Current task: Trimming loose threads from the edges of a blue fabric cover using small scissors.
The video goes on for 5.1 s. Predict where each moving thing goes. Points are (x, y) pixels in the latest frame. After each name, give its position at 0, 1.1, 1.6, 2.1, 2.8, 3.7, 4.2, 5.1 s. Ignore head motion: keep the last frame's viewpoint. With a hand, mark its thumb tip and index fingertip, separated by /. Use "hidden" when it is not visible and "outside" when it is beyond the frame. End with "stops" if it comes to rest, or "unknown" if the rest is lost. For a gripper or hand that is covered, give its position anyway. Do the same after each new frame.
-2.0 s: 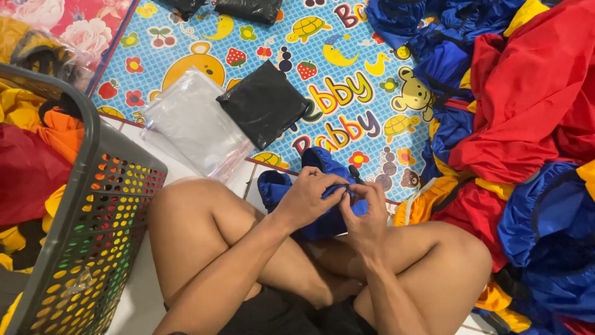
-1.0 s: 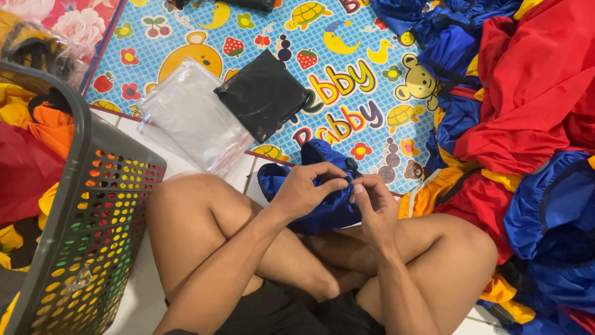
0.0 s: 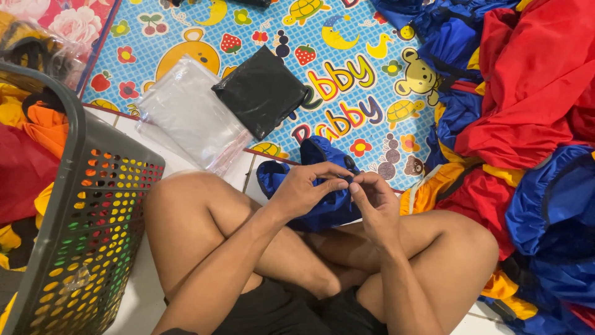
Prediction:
small black-handled scissors: (352, 167) (366, 180) (352, 185) (348, 183) (351, 182) (358, 185) (356, 189) (352, 187)
left hand: (347, 184)/(352, 174) (336, 174)/(337, 171) (333, 172)/(334, 169) (333, 170)/(333, 170) (332, 168)/(333, 168) (332, 165)/(339, 159) (331, 164)/(339, 154) (328, 165)/(331, 169)
right hand: (351, 187)/(352, 182) (355, 194)/(379, 169) (339, 199)/(355, 168) (343, 200)/(349, 172) (349, 199)/(352, 175) (349, 199)/(373, 177) (345, 202)/(365, 177) (350, 200)/(357, 167)

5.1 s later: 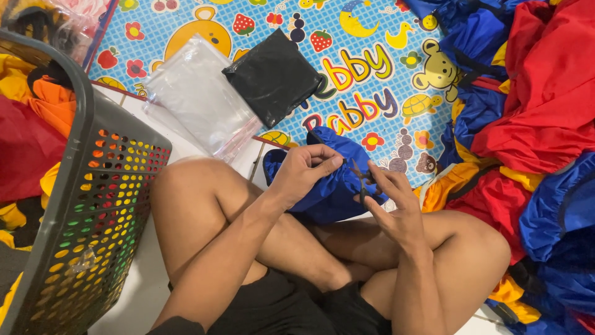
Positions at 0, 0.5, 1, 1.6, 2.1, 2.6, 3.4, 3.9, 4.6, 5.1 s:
small black-handled scissors: (363, 182) (362, 179) (361, 179) (361, 176) (363, 176) (398, 179) (369, 166) (365, 169) (369, 167) (372, 166)
left hand: (341, 160)/(343, 163) (343, 162)/(345, 165) (342, 162)/(345, 166) (339, 160)/(343, 162) (340, 162)/(343, 163) (343, 158)/(350, 157) (349, 174)/(359, 160) (357, 191)/(358, 162) (346, 174)/(353, 163) (350, 184)/(359, 178)
right hand: (360, 196)/(370, 163) (362, 193)/(370, 160) (361, 192)/(368, 162) (363, 189)/(368, 162) (365, 188)/(369, 162) (401, 171)/(404, 181) (359, 188)/(355, 174) (349, 194)/(356, 187) (363, 186)/(361, 181) (362, 184)/(360, 177)

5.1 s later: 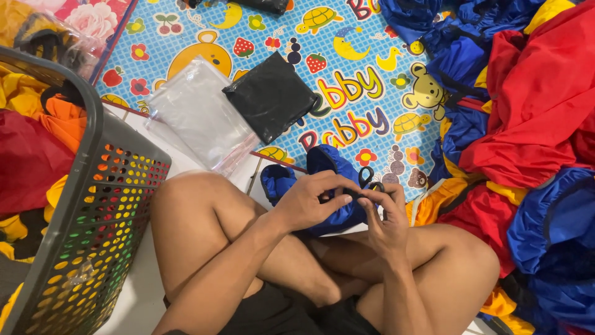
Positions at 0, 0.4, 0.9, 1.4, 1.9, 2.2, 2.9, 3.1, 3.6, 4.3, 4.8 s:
small black-handled scissors: (369, 180) (379, 180) (359, 185) (382, 188) (384, 186) (385, 193) (369, 192) (361, 192) (367, 197) (361, 190) (355, 191)
left hand: (349, 197)/(357, 191) (350, 201)/(352, 198) (349, 194)/(351, 193) (345, 188)/(347, 186) (340, 184)/(344, 170) (342, 185)/(346, 173) (338, 180)/(337, 176) (338, 181)/(339, 175) (337, 171)/(336, 167) (340, 176)/(340, 174) (340, 177)/(341, 177)
right hand: (360, 197)/(359, 191) (360, 197)/(365, 191) (364, 199)/(362, 189) (395, 188)/(384, 170) (384, 201)/(383, 175) (386, 209)/(377, 179) (357, 205)/(370, 176) (350, 207)/(363, 178) (353, 201)/(374, 178) (351, 204)/(371, 181) (345, 208)/(364, 184)

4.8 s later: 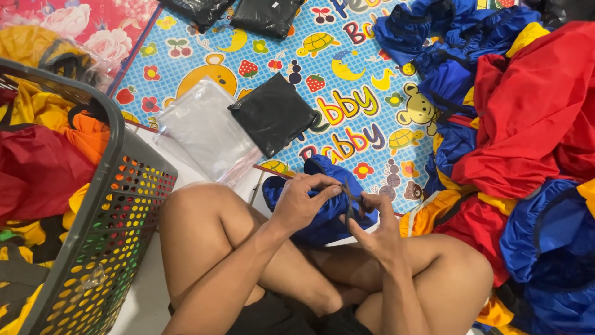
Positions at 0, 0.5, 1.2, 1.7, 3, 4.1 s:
small black-handled scissors: (353, 203) (353, 199) (364, 203) (352, 198) (367, 196) (371, 179)
left hand: (338, 189)/(339, 189) (336, 190)/(336, 188) (337, 186)/(339, 184) (335, 185)/(336, 185) (338, 188)/(340, 184) (345, 192)/(346, 179)
right hand: (344, 219)/(362, 196) (350, 214)/(363, 195) (355, 216)/(372, 193) (348, 215)/(365, 193) (356, 204)/(368, 194) (360, 204)/(361, 199)

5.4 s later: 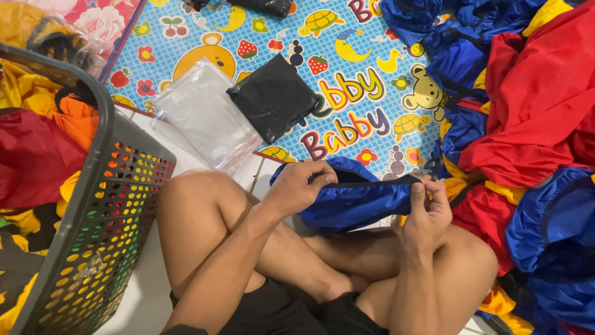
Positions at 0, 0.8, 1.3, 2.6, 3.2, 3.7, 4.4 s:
small black-handled scissors: (416, 177) (452, 184) (400, 168) (377, 178) (378, 176) (383, 173) (371, 178)
left hand: (332, 175)/(335, 183) (330, 179)/(345, 164) (339, 190)/(350, 182) (338, 185)/(343, 190) (339, 186)/(344, 187) (344, 198)/(347, 195) (341, 184)/(343, 185)
right hand: (414, 183)/(412, 183) (394, 186)/(391, 171) (369, 190)/(369, 194) (358, 192)/(355, 185) (353, 194)/(355, 189) (366, 188)/(365, 189) (373, 188)/(373, 172)

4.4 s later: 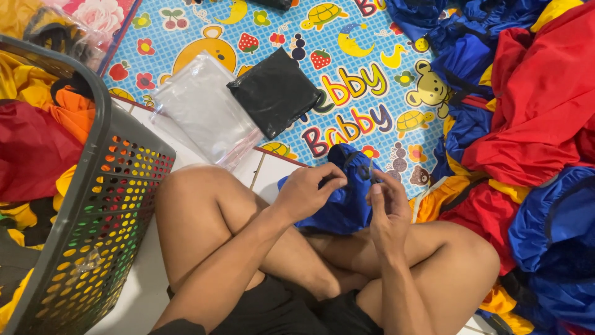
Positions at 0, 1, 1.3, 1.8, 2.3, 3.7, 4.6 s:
small black-handled scissors: (373, 177) (371, 182) (371, 202) (354, 197) (357, 198) (408, 182) (389, 174)
left hand: (341, 182)/(344, 183) (335, 170)/(336, 173) (336, 171)/(335, 174) (336, 172)/(335, 174) (337, 173)/(336, 177) (301, 147)/(291, 163) (316, 182)/(314, 184)
right hand: (375, 187)/(375, 171) (373, 195)/(382, 181) (359, 218)/(379, 185) (360, 213)/(361, 189) (365, 213)/(367, 190) (405, 177)/(408, 186) (404, 180)/(407, 176)

